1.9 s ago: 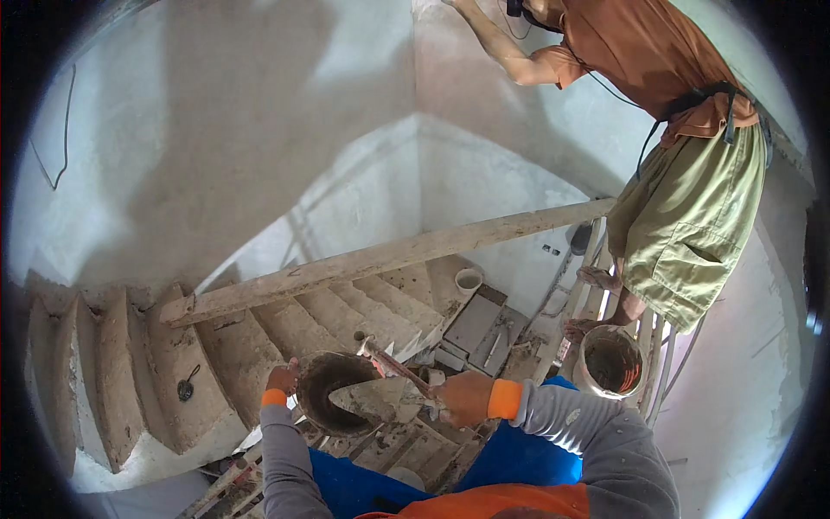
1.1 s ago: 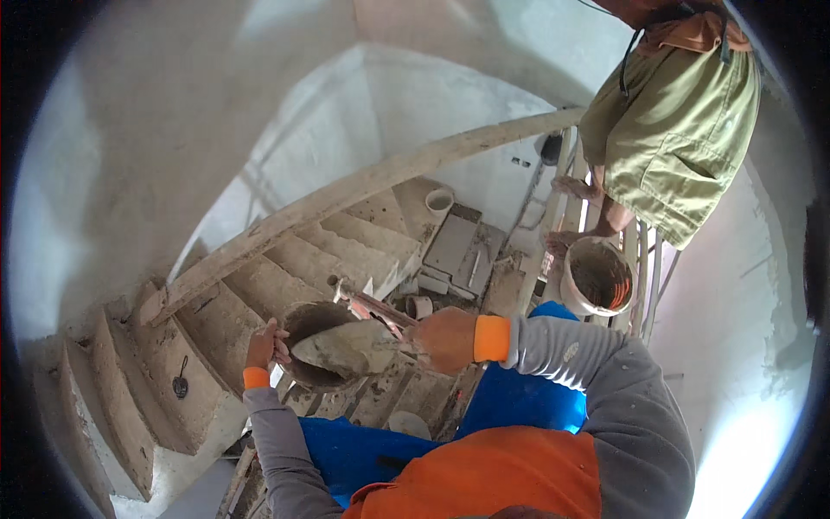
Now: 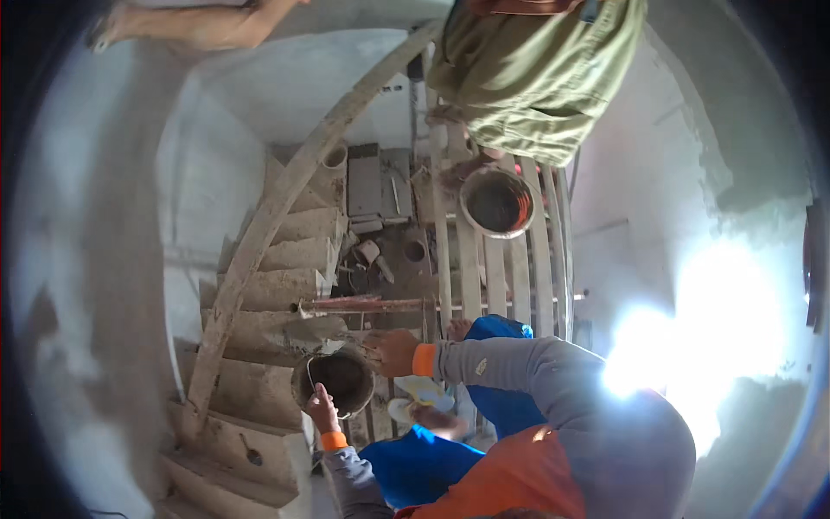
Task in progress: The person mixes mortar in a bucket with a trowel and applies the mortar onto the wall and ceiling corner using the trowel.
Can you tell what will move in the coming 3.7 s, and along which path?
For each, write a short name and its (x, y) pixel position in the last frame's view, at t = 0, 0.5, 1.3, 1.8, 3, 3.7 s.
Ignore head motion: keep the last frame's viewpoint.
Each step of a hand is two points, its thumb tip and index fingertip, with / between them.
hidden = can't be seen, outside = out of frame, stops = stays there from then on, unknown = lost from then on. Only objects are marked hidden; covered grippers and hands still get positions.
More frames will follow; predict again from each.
pointed steel trowel: (318, 331) (396, 334) (578, 261) (635, 266) (641, 383) (630, 358)
mortar-caked bucket: (333, 381) (403, 382) (546, 311) (603, 280) (609, 389) (621, 360)
left hand: (318, 382)/(329, 395) (364, 407)/(386, 410) (527, 326)/(513, 308) (466, 299)/(444, 280) (430, 248)/(414, 233) (437, 218)/(422, 210)
right hand: (374, 363)/(370, 350) (386, 411)/(385, 391) (552, 321)/(548, 297) (608, 302)/(607, 294) (618, 405)/(615, 406) (646, 379)/(643, 383)

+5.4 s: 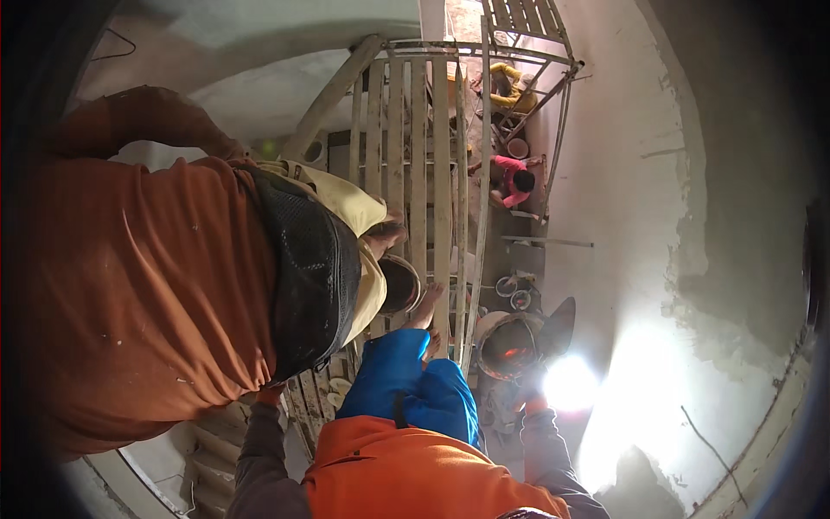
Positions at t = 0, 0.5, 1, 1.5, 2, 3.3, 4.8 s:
pointed steel trowel: (556, 331) (551, 274) (555, 203) (531, 143) (517, 66) (401, 53) (374, 21)
mortar-caked bucket: (510, 345) (497, 302) (510, 242) (499, 187) (494, 114) (409, 66) (377, 38)
left hand: (287, 376)/(281, 366) (277, 399)/(273, 384) (335, 413)/(328, 408) (383, 387)/(377, 388) (245, 293)/(243, 292) (388, 110)/(393, 114) (339, 108)/(325, 111)
right hand: (529, 382)/(530, 383) (524, 317)/(525, 316) (536, 242)/(538, 242) (528, 194)/(526, 190) (503, 118)/(504, 116) (424, 63)/(426, 60) (394, 22)/(395, 18)

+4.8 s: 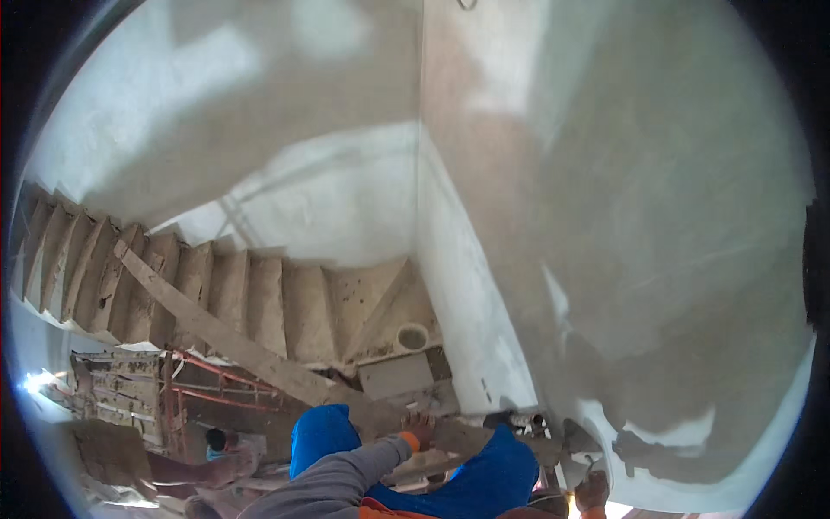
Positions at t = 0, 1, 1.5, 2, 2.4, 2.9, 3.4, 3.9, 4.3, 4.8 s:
pointed steel trowel: (580, 445) (685, 274) (681, 276) (766, 270) (770, 273) (770, 287) (771, 279) (711, 125) outside outside
mortar-caked bucket: (547, 477) (546, 493) (545, 502) (545, 502) hidden hidden hidden hidden hidden hidden
left hand: (433, 437)/(428, 412) (424, 407)/(425, 400) (310, 365)/(303, 356) (241, 231)/(258, 220) outside outside outside (309, 289)/(289, 270) (312, 366)/(300, 359) (310, 367)/(299, 363)
right hand: (580, 478)/(586, 475) (683, 347)/(698, 332) (683, 350)/(701, 332) (731, 341)/(731, 344) (732, 342)/(733, 345) (722, 361)/(743, 333) (734, 342)/(745, 323) (698, 256)/(709, 228) outside (625, 37)/(635, 22)

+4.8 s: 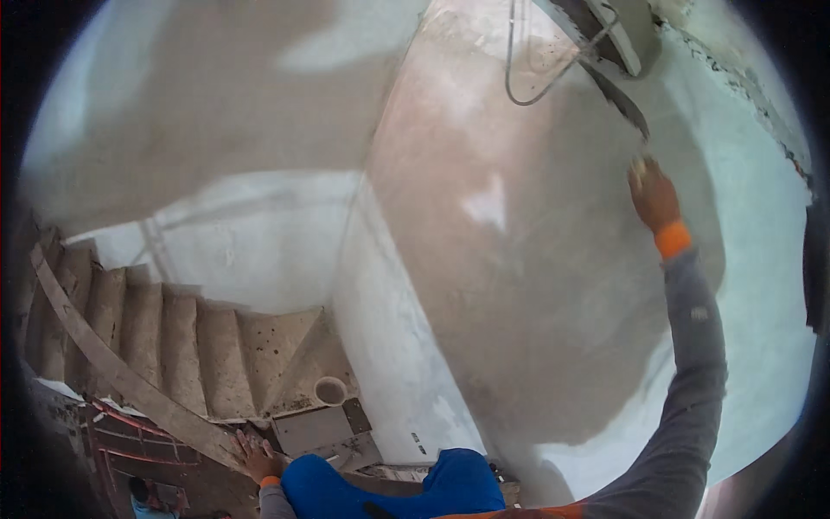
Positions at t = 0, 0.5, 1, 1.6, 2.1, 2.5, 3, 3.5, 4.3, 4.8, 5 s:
pointed steel trowel: (622, 104) (565, 21) (587, 45) (599, 58) (505, 35) outside (535, 2) (537, 1) (489, 297) (484, 352) (482, 373)
left hand: (263, 442)/(249, 437) (260, 441)/(248, 437) (262, 441)/(248, 436) (261, 440)/(246, 437) (259, 440)/(247, 437) (262, 441)/(252, 437) (262, 439)/(252, 436) (263, 439)/(252, 437) (266, 398)/(263, 380) unknown
right hand: (625, 170)/(635, 156) (593, 72)/(605, 65) (607, 91)/(615, 80) (623, 126)/(633, 116) (571, 126)/(580, 100) (572, 41)/(577, 38) (567, 45)/(571, 40) (566, 41)/(570, 39) (493, 366)/(503, 352) (448, 444)/(454, 425) (461, 412)/(463, 400)

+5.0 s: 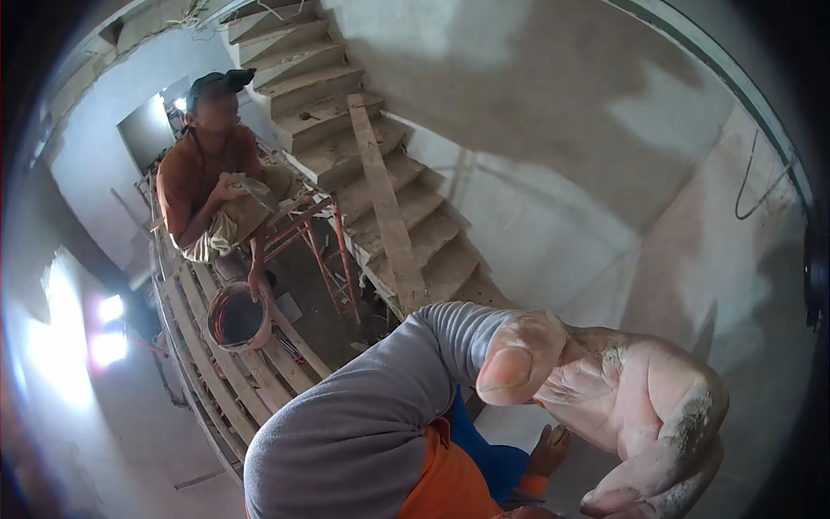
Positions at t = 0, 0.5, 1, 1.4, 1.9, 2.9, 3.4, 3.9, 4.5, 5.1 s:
pointed steel trowel: (552, 369) (522, 402) (516, 382) (513, 373) (516, 387) (530, 486) outside outside outside (522, 500)
left hand: (513, 462)/(621, 516) outside (321, 472)/outside outside (573, 493)/(628, 500) (477, 409)/(473, 407) (481, 417)/(478, 415) (480, 432)/(477, 429) (398, 363)/(401, 350) (361, 331)/(358, 329)
right hand: (511, 416)/(519, 412) (495, 408)/(503, 408) (486, 405)/(496, 403) (482, 405)/(494, 401) (485, 408)/(495, 405) (511, 504)/(522, 504) outside outside outside outside

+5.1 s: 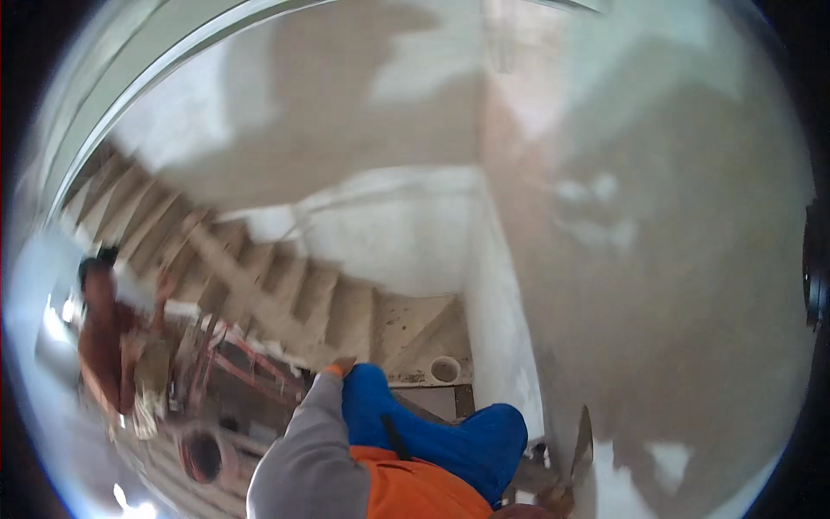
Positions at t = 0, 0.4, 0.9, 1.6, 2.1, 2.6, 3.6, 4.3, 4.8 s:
pointed steel trowel: (582, 444) (645, 369) (672, 284) (667, 318) (606, 471) outside outside outside (605, 477)
left hand: (362, 362)/(361, 361) (375, 353)/(377, 356) (382, 346)/(386, 353) (393, 354)/(379, 351) (436, 387)/(435, 368) outside/(530, 508) outside (495, 517)/(509, 518) (449, 375)/(455, 370)
right hand: (544, 493)/(558, 487) (609, 439)/(619, 438) (648, 381)/(656, 387) (645, 394)/(665, 376) (608, 508)/(619, 507) outside outside outside (571, 518)/(585, 518)

